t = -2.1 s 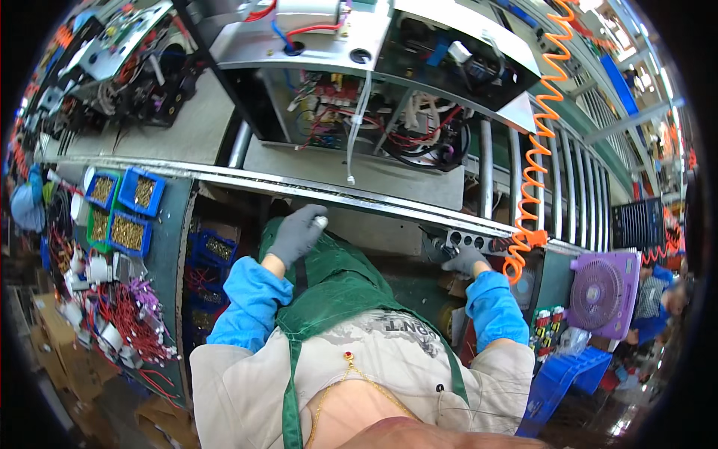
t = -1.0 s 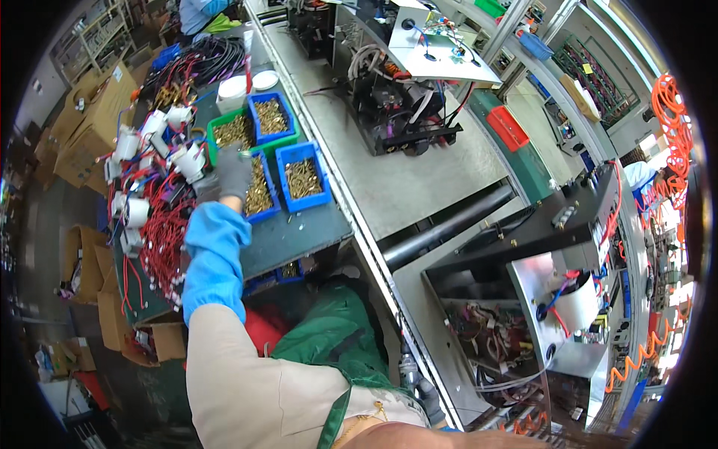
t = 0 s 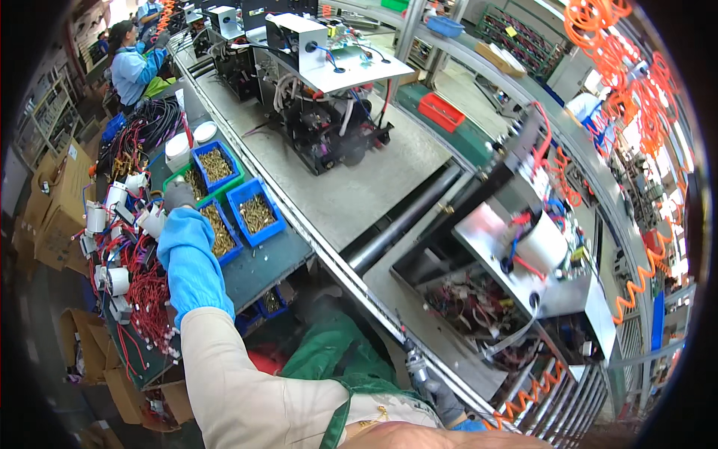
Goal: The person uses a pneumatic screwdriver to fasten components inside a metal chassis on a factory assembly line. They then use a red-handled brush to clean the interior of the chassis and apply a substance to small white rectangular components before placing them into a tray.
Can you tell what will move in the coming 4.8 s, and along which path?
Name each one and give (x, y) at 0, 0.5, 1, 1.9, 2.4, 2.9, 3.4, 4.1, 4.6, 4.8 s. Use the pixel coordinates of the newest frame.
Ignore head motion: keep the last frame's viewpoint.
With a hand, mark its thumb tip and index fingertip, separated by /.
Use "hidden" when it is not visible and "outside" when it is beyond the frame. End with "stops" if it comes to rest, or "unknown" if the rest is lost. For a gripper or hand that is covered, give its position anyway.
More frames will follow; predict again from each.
pneumatic screwdriver: (418, 370) (426, 407) (418, 411) (420, 382) (427, 363) (427, 354) (427, 357) (426, 354) (435, 359) (428, 352)
left hand: (184, 184)/(180, 179) (329, 300)/(336, 303) (402, 322)/(405, 329) (472, 284)/(458, 281) (485, 314)/(479, 311) (476, 310)/(477, 300) (472, 272)/(484, 268) (458, 260)/(475, 262) (469, 272)/(474, 258) (464, 261)/(472, 259)
right hand: (432, 383)/(416, 366) (435, 430)/(435, 388) (410, 434)/(426, 392) (409, 396)/(447, 368) (418, 374)/(452, 350) (416, 356)/(454, 341) (429, 364)/(456, 339) (431, 368)/(454, 341) (449, 379)/(438, 345) (433, 358)/(452, 337)

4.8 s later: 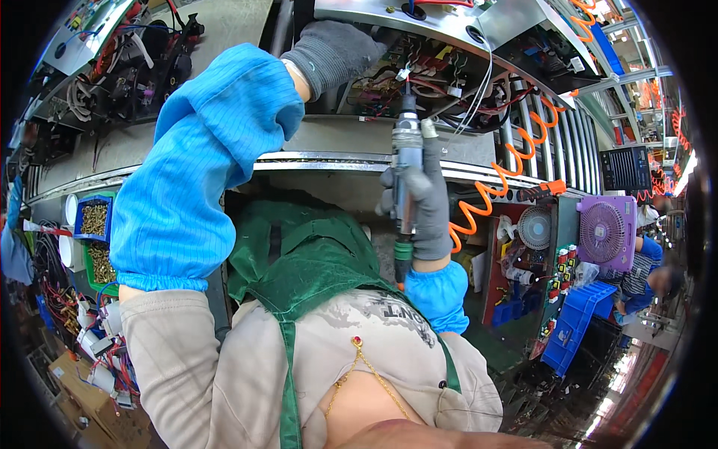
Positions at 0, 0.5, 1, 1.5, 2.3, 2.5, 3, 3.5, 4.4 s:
pneumatic screwdriver: (406, 163) (429, 162) (416, 165) (429, 159) (420, 163) (419, 162) (422, 162) stops
left hand: (361, 50)/(368, 44) (358, 54)/(364, 47) (359, 54)/(369, 48) (357, 50)/(368, 44) (415, 89)/(390, 78) (420, 70)/(408, 68) (368, 65)/(377, 48) (358, 59)/(372, 45) (381, 43)/(376, 43)
right hand: (418, 167)/(416, 130) (465, 165)/(441, 125) (442, 167)/(423, 134) (458, 155)/(444, 119) (452, 166)/(434, 128) (449, 165)/(433, 126) (454, 164)/(426, 133) (450, 161)/(435, 126) (464, 153)/(442, 116)

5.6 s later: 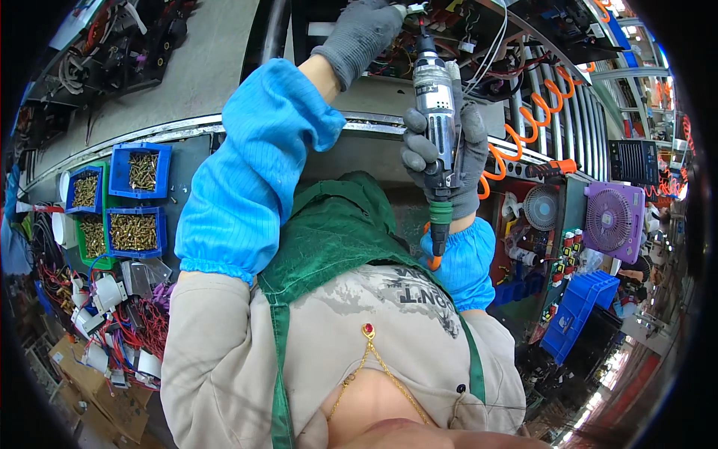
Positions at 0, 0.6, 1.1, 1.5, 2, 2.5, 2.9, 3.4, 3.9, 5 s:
pneumatic screwdriver: (434, 114) (433, 115) (434, 117) (434, 116) (432, 113) (435, 115) (436, 116) (449, 124) (468, 110) (442, 124)
left hand: (397, 12)/(393, 25) (387, 9)/(382, 8) outside outside outside outside outside (385, 23)/(387, 10) (353, 75)/(360, 73) (435, 58)/(440, 55)
right hand: (478, 110)/(447, 74) (474, 113)/(449, 71) (475, 113)/(448, 73) (477, 106)/(449, 69) (472, 106)/(448, 67) (460, 102)/(449, 67) (458, 103)/(452, 67) (469, 122)/(467, 78) (508, 116)/(480, 69) (447, 126)/(434, 86)

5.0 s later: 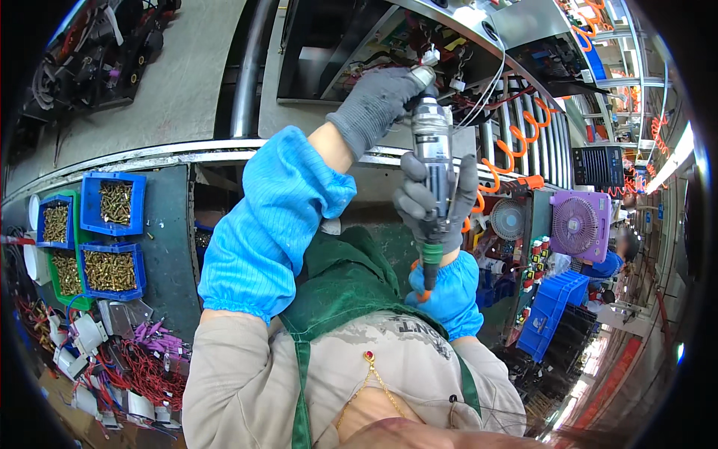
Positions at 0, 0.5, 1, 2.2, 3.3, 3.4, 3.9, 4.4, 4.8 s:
pneumatic screwdriver: (432, 163) (425, 158) (423, 173) (423, 172) (428, 159) (427, 158) (426, 156) (410, 203) (408, 210)
left hand: (424, 93)/(428, 89) (415, 76)/(417, 88) (417, 65)/(432, 81) (419, 71)/(432, 86) (367, 47)/(374, 39) (368, 47)/(374, 40) (366, 48)/(370, 43) (333, 111)/(340, 106) (350, 93)/(355, 97)
right hand: (440, 168)/(423, 122) (473, 150)/(413, 129) (433, 201)/(396, 207) (420, 173)/(392, 182) (466, 174)/(430, 128) (462, 171)/(430, 126) (450, 164)/(441, 117) (442, 224)/(415, 161) (437, 232)/(411, 172)

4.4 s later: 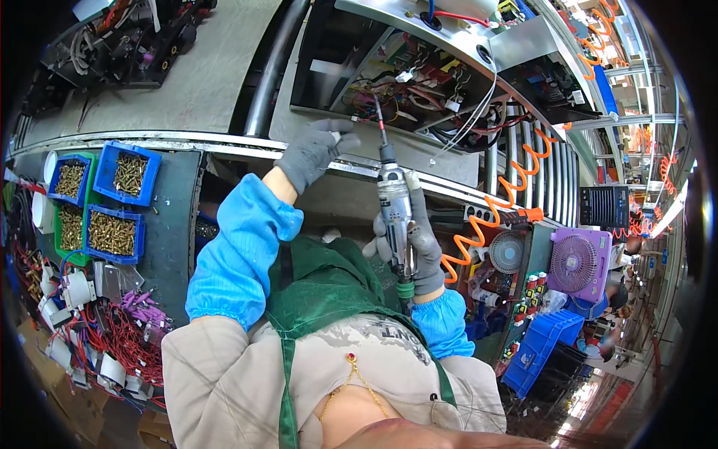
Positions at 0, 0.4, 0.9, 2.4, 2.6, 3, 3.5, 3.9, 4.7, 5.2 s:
pneumatic screwdriver: (396, 213) (394, 221) (395, 218) (440, 206) (439, 205) (434, 203) (429, 193) (420, 169) (410, 167) (404, 165)
left hand: (339, 123)/(346, 119) (355, 107)/(360, 111) (359, 96)/(360, 111) (393, 75)/(388, 66) (389, 81)/(386, 72) (374, 84)/(369, 81) (382, 83)/(379, 77) (393, 75)/(389, 65) (384, 96)/(382, 100) (380, 95)/(379, 95)
right hand: (422, 235)/(408, 176) (417, 243)/(404, 187) (412, 241)/(401, 189) (459, 237)/(450, 180) (459, 238)/(449, 180) (455, 237)/(441, 179) (461, 218)/(438, 166) (430, 197)/(437, 147) (434, 196)/(431, 147) (423, 185)/(427, 142)

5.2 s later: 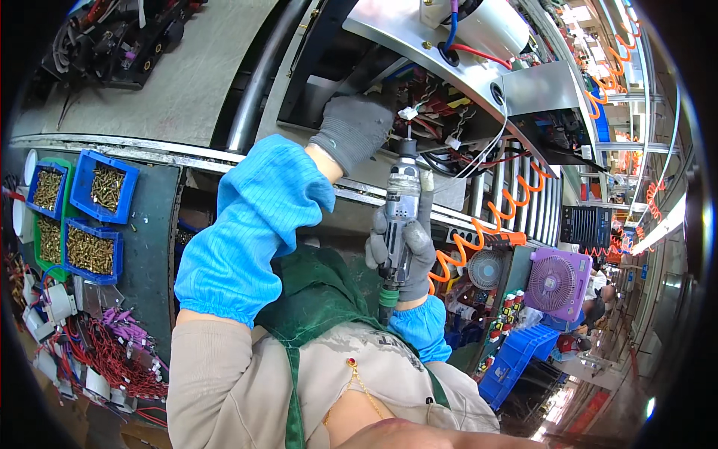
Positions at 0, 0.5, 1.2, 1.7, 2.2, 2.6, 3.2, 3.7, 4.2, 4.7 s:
pneumatic screwdriver: (399, 211) (393, 210) (408, 276) (436, 244) hidden hidden (471, 249) stops
metal chassis with wiring: (451, 88) (451, 88) (429, 78) (402, 58) (465, 89) (403, 59) (445, 73) (553, 127) (585, 171) (595, 199)
orange coiled air hose: (525, 185) (525, 185) (525, 185) (525, 185) (525, 185) (525, 185) (622, 286) (617, 353) (561, 311) (522, 130)
left hand: (377, 119)/(375, 119) (369, 121)/(361, 122) (286, 90)/(256, 66) (257, 67)/(234, 66) (263, 75)/(244, 74) (209, 77)/(209, 61) (297, 24)/(296, 5) (429, 55)/(428, 57) (555, 153)/(553, 133) (423, 141)/(421, 131)
right hand: (416, 230)/(422, 177) (402, 227)/(413, 175) (421, 295)/(418, 274) (442, 225)/(441, 220) (452, 150)/(457, 146) (473, 165)/(470, 154) (623, 305)/(632, 286) (608, 384)/(624, 353) (554, 348)/(558, 335) (458, 260)/(464, 238)

